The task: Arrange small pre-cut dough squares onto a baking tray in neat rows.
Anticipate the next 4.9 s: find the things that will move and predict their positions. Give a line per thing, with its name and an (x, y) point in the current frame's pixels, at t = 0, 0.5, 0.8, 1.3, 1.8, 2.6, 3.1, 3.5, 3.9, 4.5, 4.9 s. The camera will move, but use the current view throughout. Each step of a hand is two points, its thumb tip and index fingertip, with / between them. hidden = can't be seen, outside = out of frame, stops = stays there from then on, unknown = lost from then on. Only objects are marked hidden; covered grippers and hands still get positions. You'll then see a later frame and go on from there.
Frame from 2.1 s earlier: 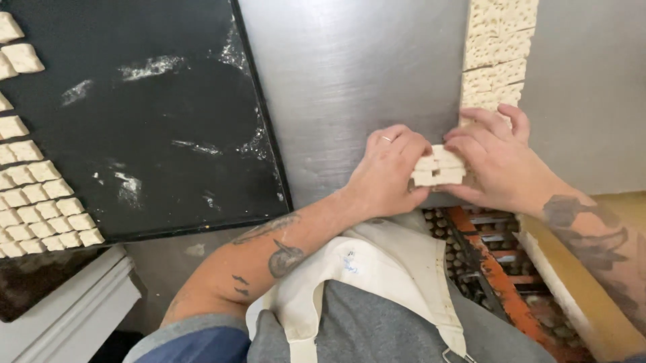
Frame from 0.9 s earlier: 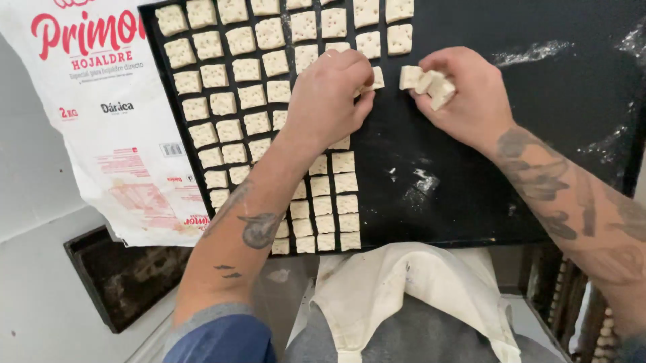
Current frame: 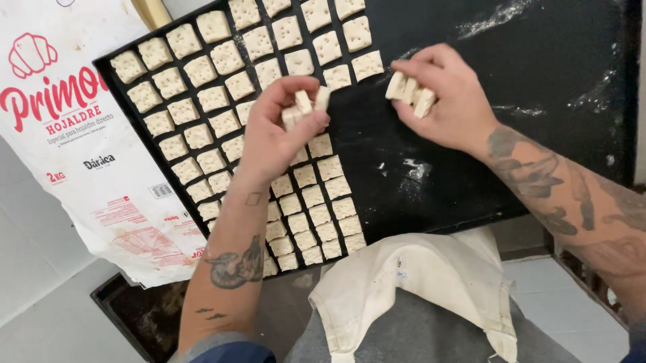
stack of dough squares: (304, 107) (347, 103) (316, 132) (348, 130) (325, 165) (328, 181) (357, 154) (343, 181) (364, 175) hidden hidden
stack of dough squares: (411, 94) (397, 117) (411, 117) (403, 142) (422, 142) (427, 136) (394, 148) (413, 163) (387, 168) hidden hidden
left hand: (329, 114)/(319, 83) (343, 119)/(347, 101) (326, 141)/(335, 109) (356, 147)/(353, 130) (338, 164)/(342, 139) (349, 183)/(335, 171) (361, 163)/(363, 154) (349, 186)/(358, 167) (365, 190)/(368, 179) (430, 182)/(433, 161) outside
right hand: (406, 91)/(399, 60) (378, 104)/(374, 100) (400, 118)/(382, 91) (382, 131)/(380, 126) (390, 153)/(397, 121) (404, 146)/(404, 113) (387, 155)/(383, 150) (406, 189)/(400, 149) (395, 179)/(386, 170) (504, 211)/(488, 198) outside

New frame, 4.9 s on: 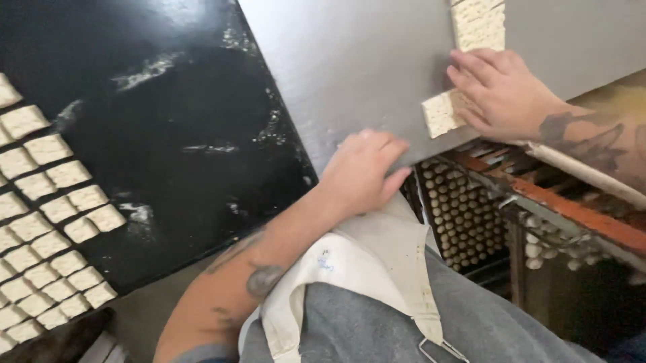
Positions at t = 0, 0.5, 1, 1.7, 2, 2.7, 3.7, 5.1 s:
stack of dough squares: (438, 115) (442, 117) (440, 89) outside outside outside (136, 177) (121, 253)
stack of dough squares: (460, 106) (455, 115) (456, 90) outside outside outside (339, 87) (164, 252)
left hand: (405, 172)/(401, 148) (445, 128)/(442, 108) (441, 104)/(437, 87) outside outside outside (164, 178)/(137, 141) (122, 268)/(124, 259)
right hand: (451, 118)/(441, 73) (457, 118)/(453, 104) (462, 101)/(449, 82) outside outside outside (346, 77)/(323, 69) (164, 248)/(145, 241)

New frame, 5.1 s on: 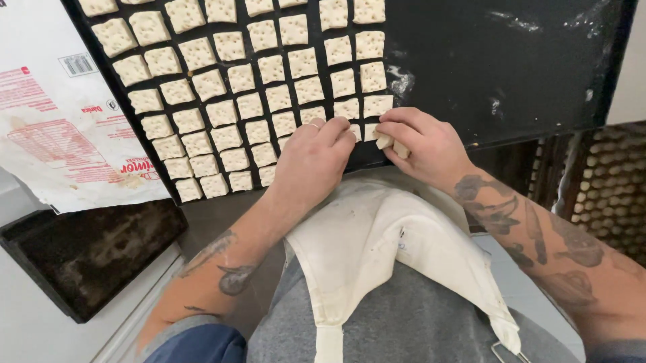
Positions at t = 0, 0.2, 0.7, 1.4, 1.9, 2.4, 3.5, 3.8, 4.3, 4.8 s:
stack of dough squares: (351, 132) (351, 133) (321, 156) (350, 158) (351, 135) (352, 108) outside outside outside hidden
stack of dough squares: (391, 143) (391, 142) (409, 139) (404, 152) (396, 158) (435, 131) outside outside outside hidden
left hand: (347, 149)/(352, 139) (339, 150)/(349, 140) (336, 169)/(320, 146) (348, 162)/(353, 158) (383, 136)/(381, 129) (361, 123)/(366, 94) outside outside outside outside
right hand: (383, 142)/(377, 126) (383, 141)/(380, 125) (400, 142)/(403, 117) (385, 153)/(400, 150) (376, 158)/(393, 149) (407, 146)/(426, 116) outside outside outside outside

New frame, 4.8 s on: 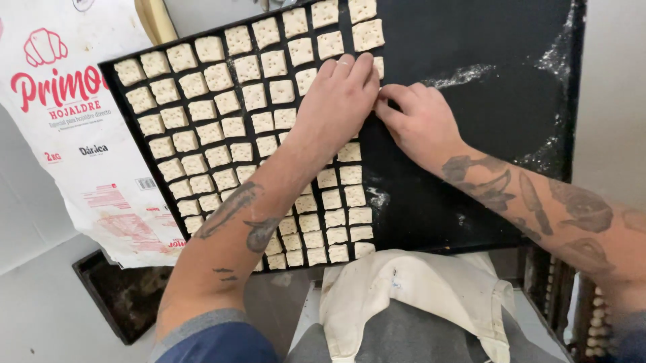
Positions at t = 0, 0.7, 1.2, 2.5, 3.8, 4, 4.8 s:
stack of dough squares: hidden hidden outside outside outside outside (383, 150)
stack of dough squares: hidden hidden outside outside outside outside (500, 175)
left hand: (363, 89)/(367, 74) (374, 71)/(374, 69) (408, 120)/(406, 111) outside outside outside (379, 144)/(377, 142)
right hand: (378, 111)/(376, 102) (449, 248)/(452, 236) (501, 237)/(491, 216) outside outside outside (478, 175)/(471, 145)

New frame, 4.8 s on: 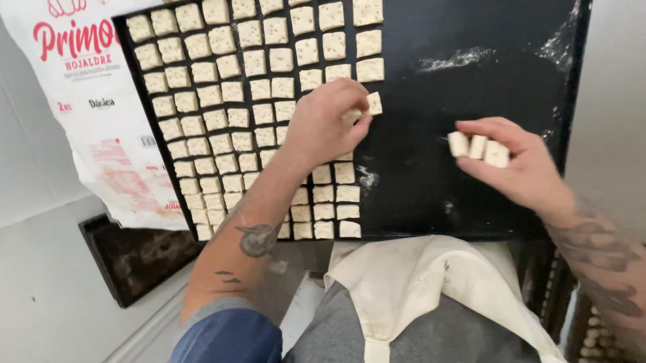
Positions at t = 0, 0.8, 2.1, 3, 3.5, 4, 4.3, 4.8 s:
stack of dough squares: (361, 109) (324, 84) (351, 182) hidden hidden (403, 223) hidden hidden
stack of dough squares: (478, 148) (357, 121) (385, 215) (366, 229) (370, 227) hidden hidden hidden
stack of dough squares: hidden hidden hidden hidden hidden hidden (441, 189) outside
left hand: (367, 114)/(365, 111) (339, 105)/(355, 78) (360, 194)/(357, 168) (364, 200)/(369, 198) (374, 207)/(372, 205) (395, 205)/(414, 180) (368, 96)/(372, 95) (616, 138)/(630, 119)
right hand: (466, 158)/(464, 127) (376, 132)/(372, 125) (382, 219)/(381, 203) (376, 238)/(370, 222) (383, 226)/(383, 222) (407, 219)/(407, 190) (440, 197)/(436, 173) outside

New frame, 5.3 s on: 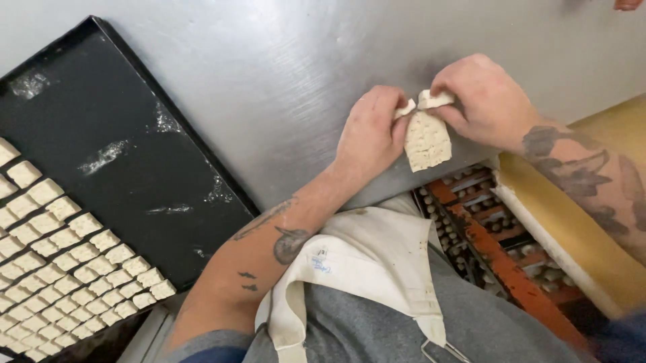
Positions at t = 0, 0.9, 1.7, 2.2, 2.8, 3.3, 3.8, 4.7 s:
stack of dough squares: (405, 109) (421, 139) (403, 141) (336, 156) hidden hidden outside (54, 154)
stack of dough squares: (435, 99) (445, 134) (435, 131) (422, 141) (182, 186) (77, 133) (76, 148) (75, 175)
left hand: (406, 123)/(403, 114) (420, 150)/(416, 130) (410, 159)/(409, 135) (350, 182)/(336, 133) unknown
right hand: (433, 117)/(438, 100) (449, 150)/(434, 123) (445, 141)/(425, 124) (434, 166)/(408, 123) (178, 200)/(168, 170) (77, 136)/(60, 126) unknown

